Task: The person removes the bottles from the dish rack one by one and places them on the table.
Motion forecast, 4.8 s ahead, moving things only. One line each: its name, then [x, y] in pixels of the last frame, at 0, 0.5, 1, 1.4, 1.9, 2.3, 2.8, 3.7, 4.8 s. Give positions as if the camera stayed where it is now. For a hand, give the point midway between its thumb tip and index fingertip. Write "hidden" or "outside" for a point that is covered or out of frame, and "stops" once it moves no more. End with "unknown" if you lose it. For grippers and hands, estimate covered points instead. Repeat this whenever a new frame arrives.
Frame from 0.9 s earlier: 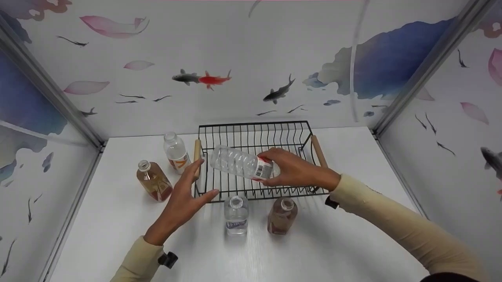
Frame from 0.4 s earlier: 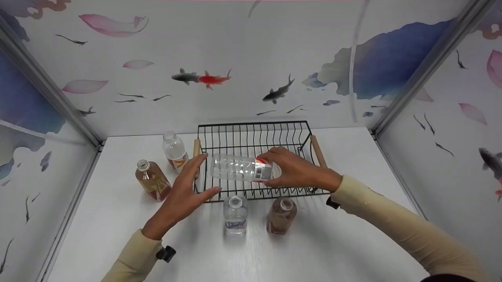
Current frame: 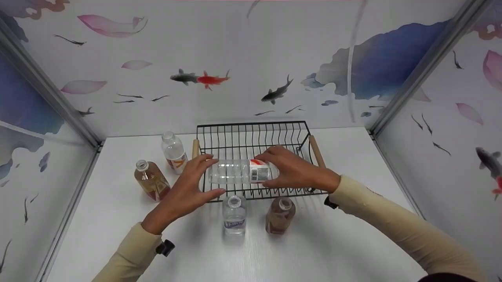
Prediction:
clear plastic bottle with red and white label: [244, 172] [242, 174] [239, 174] [237, 175] [236, 173] [221, 170] [194, 178] [174, 196] [176, 205]
left hand: [226, 176] [233, 177] [234, 178] [233, 179] [227, 178] [213, 179] [194, 186] [179, 204] [182, 211]
right hand: [262, 174] [258, 173] [250, 174] [246, 176] [249, 169] [259, 166] [267, 163] [279, 164] [281, 169]

